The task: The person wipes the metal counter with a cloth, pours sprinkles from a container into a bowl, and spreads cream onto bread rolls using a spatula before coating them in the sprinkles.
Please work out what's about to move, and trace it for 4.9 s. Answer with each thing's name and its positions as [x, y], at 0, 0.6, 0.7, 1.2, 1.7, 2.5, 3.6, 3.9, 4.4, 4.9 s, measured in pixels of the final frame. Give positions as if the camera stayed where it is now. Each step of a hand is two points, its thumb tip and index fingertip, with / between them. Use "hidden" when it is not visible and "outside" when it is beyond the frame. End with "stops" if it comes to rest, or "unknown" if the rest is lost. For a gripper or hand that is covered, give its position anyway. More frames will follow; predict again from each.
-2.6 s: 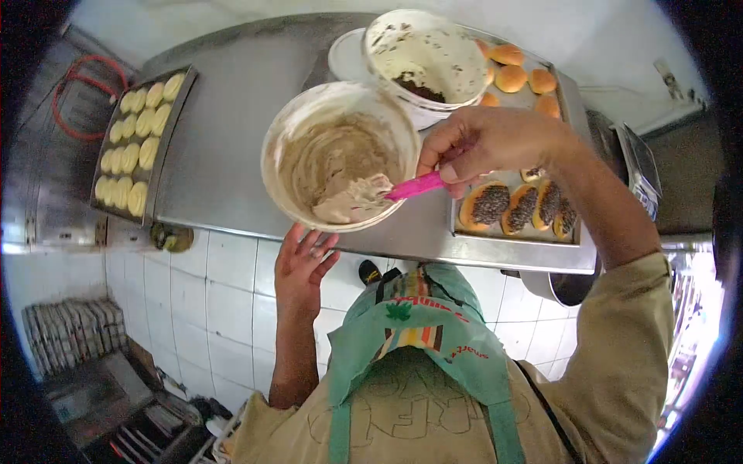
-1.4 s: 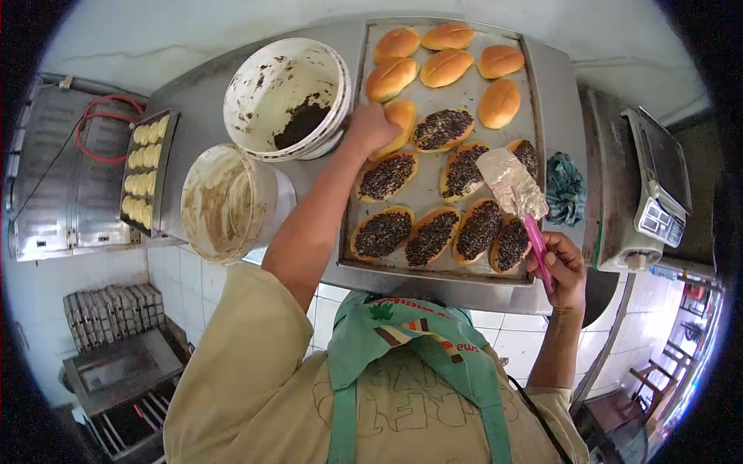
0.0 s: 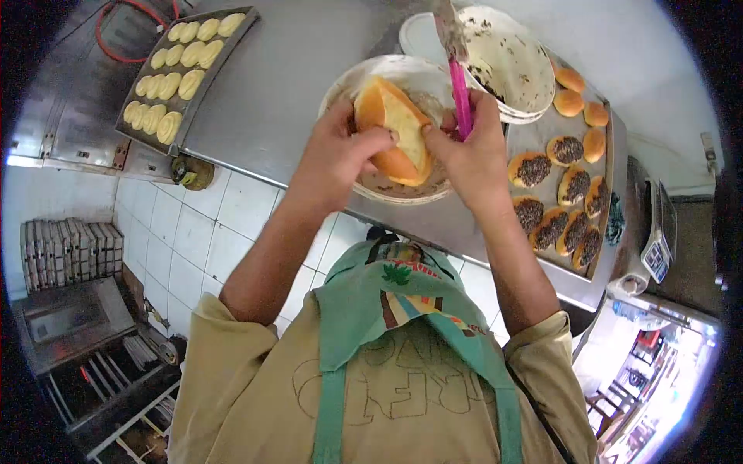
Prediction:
pink spatula: [456, 67] [431, 161] [426, 166] [474, 143] [480, 126] [520, 136] [492, 125] [461, 184] [475, 148] [475, 149]
oval bread roll: [392, 130] [354, 95] [351, 95] [347, 84] [394, 94] [395, 91] [404, 121] [402, 103] [405, 123] [404, 116]
left hand: [392, 134]/[390, 111] [367, 90]/[344, 59] [359, 87]/[342, 58] [352, 78]/[329, 56] [393, 81]/[371, 62] [377, 58]/[395, 59] [391, 75]/[444, 92] [382, 63]/[436, 71] [392, 73]/[441, 87] [391, 69]/[439, 85]
right hand: [429, 127]/[460, 99] [486, 152]/[474, 145] [474, 152]/[460, 147] [535, 152]/[527, 156] [531, 168]/[523, 155] [559, 182]/[548, 172] [541, 176]/[533, 141] [529, 212]/[518, 181] [536, 187]/[530, 156] [532, 192]/[522, 162]

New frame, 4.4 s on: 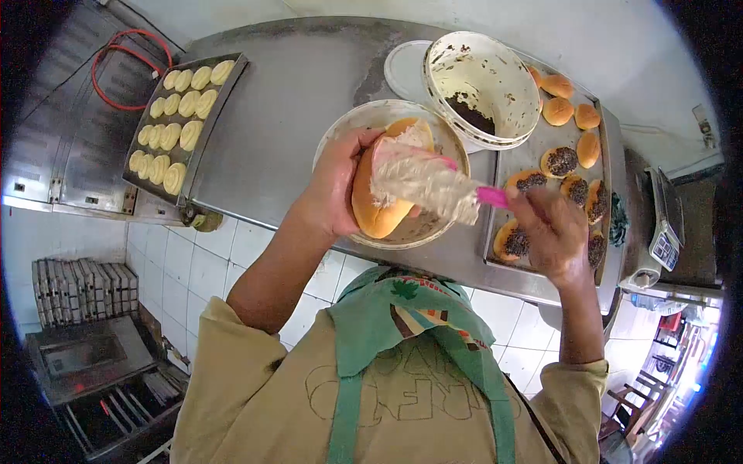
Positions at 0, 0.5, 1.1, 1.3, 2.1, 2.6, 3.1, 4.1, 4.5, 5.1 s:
pink spatula: [459, 191] [459, 191] [464, 231] [466, 188] [446, 233] [630, 216] [629, 217] [621, 225] [626, 243] [651, 236]
oval bread roll: [389, 180] [387, 174] [387, 164] [389, 173] [380, 149] [509, 76] [477, 129] [488, 93] [486, 109] [576, 149]
left hand: [373, 129]/[422, 134] [372, 125]/[419, 132] [362, 126]/[412, 123] [366, 123]/[415, 126] [356, 118]/[402, 114] [522, 76]/[513, 60] [470, 129]/[482, 119] [495, 87]/[493, 85] [492, 104]/[490, 96] [575, 131]/[578, 131]
right hand: [522, 220]/[512, 194] [519, 224]/[505, 199] [520, 244]/[512, 230] [527, 218]/[516, 194] [503, 252]/[501, 237] [619, 255]/[626, 241] [619, 255]/[625, 244] [606, 265]/[613, 253] [611, 277]/[618, 266] [636, 269]/[641, 259]

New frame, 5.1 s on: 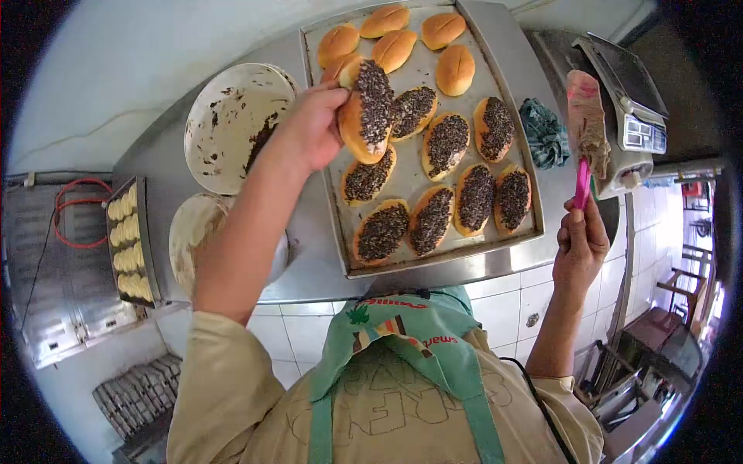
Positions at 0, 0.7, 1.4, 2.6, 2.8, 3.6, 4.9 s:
pink spatula: [587, 148] [596, 148] [547, 95] [155, 224] [208, 256] [221, 275] [195, 258]
oval bread roll: [366, 110] [292, 159] stops
oval bread roll: [337, 72] [352, 70] [356, 51] [167, 289] [150, 288] [158, 270] [177, 253]
left hand: [350, 91]/[365, 82] [346, 90]/[339, 83] [367, 49]/[348, 45] [162, 289]/[167, 266] [149, 288]/[148, 267] [154, 268]/[158, 246] [166, 249]/[175, 234]
right hand: [574, 212]/[583, 190] [594, 201]/[595, 184] [547, 160]/[545, 144] [184, 262]/[189, 235] [216, 261]/[214, 243] [214, 258]/[223, 248] [231, 276]/[208, 261]

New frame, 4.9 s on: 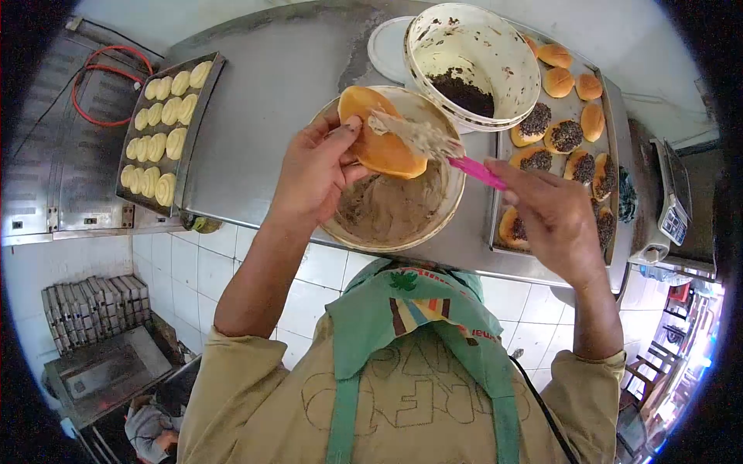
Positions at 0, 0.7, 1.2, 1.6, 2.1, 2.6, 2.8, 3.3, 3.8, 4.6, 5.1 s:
pink spatula: [443, 153] [471, 172] [500, 110] [460, 124] [451, 156] [472, 141] [472, 138] [437, 192] [469, 143] [431, 208] [478, 170]
oval bread roll: [382, 133] [326, 127] [316, 114] [347, 144] [359, 170] [364, 171] [367, 168] [368, 160] [369, 170] [363, 148] [358, 152]
left hand: [354, 120]/[365, 111] [280, 106]/[323, 90] [274, 97]/[321, 80] [311, 107]/[359, 100] [323, 130]/[375, 126] [326, 129]/[387, 127] [329, 126]/[387, 125] [332, 122]/[385, 114] [329, 125]/[384, 127] [331, 113]/[387, 99] [315, 122]/[364, 106]
right hand: [516, 196]/[498, 166] [542, 209]/[528, 180] [563, 159]/[549, 132] [520, 173]/[510, 143] [521, 198]/[502, 174] [534, 204]/[520, 166] [531, 201]/[514, 165] [511, 223]/[499, 204] [535, 203]/[523, 164] [508, 243]/[488, 219] [543, 223]/[534, 196]

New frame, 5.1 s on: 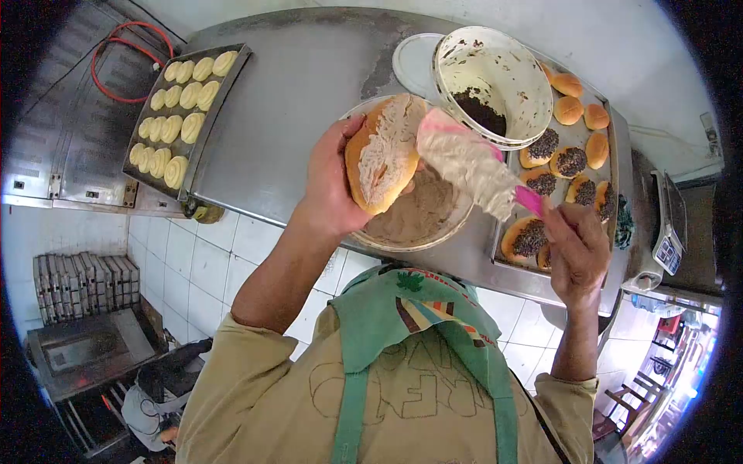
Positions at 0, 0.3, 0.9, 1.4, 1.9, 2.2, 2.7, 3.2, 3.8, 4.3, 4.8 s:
pink spatula: [493, 181] [498, 177] [491, 167] [454, 227] [489, 164] [472, 187] [457, 238] [488, 187] [627, 207] [632, 236] [638, 260]
oval bread roll: [387, 153] [390, 158] [398, 168] [399, 153] [405, 171] [403, 165] [399, 159] [400, 170] [475, 65] [494, 121] [531, 70]
left hand: [350, 120]/[397, 111] [356, 119]/[406, 119] [370, 127]/[425, 132] [371, 125]/[421, 114] [376, 126]/[423, 132] [381, 119]/[432, 126] [377, 130]/[429, 125] [371, 131]/[420, 131] [491, 48]/[486, 35] [489, 126]/[502, 106] [534, 41]/[534, 58]
right hand: [548, 234]/[543, 207] [551, 229]/[543, 200] [557, 216]/[546, 186] [521, 251]/[509, 227] [547, 217]/[537, 185] [526, 239]/[519, 209] [520, 262]/[510, 243] [546, 235]/[537, 204] [618, 239]/[630, 220] [621, 272]/[628, 260] [624, 296]/[633, 285]

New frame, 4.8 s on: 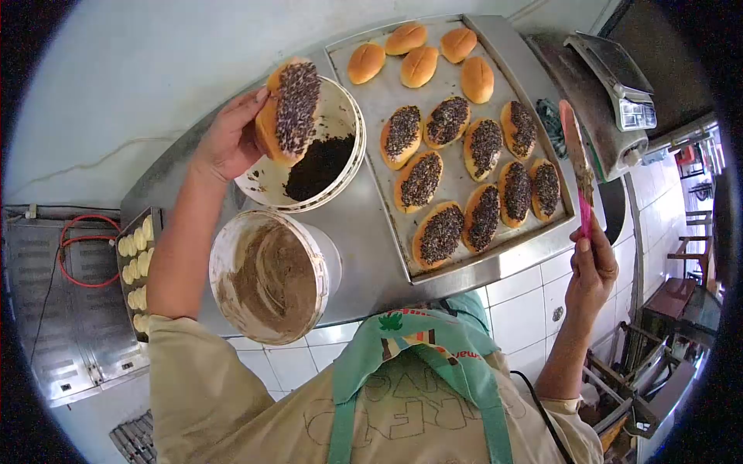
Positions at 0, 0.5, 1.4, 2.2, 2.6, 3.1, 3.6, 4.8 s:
pink spatula: [580, 183] [606, 147] [596, 123] [511, 25] [229, 247] [197, 255] [211, 231] [286, 303]
oval bread roll: [289, 111] [392, 70] [381, 89] [381, 89] [381, 89] hidden hidden hidden
oval bread roll: [366, 63] [366, 63] [363, 59] [393, 101] [265, 287] [236, 304] [232, 297] [202, 287]
left hand: [260, 89]/[293, 88] [377, 55]/[386, 57] [356, 60]/[338, 56] [405, 89]/[381, 75] [266, 299]/[247, 273] [234, 317]/[220, 284] [221, 312]/[216, 278] [187, 300]/[186, 277]
right hand: [580, 242]/[590, 217] [613, 196]/[614, 177] [615, 163]/[609, 150] [488, 131]/[493, 91] [283, 299]/[268, 275] [235, 304]/[234, 286] [231, 282]/[246, 259] [300, 286]/[299, 280]

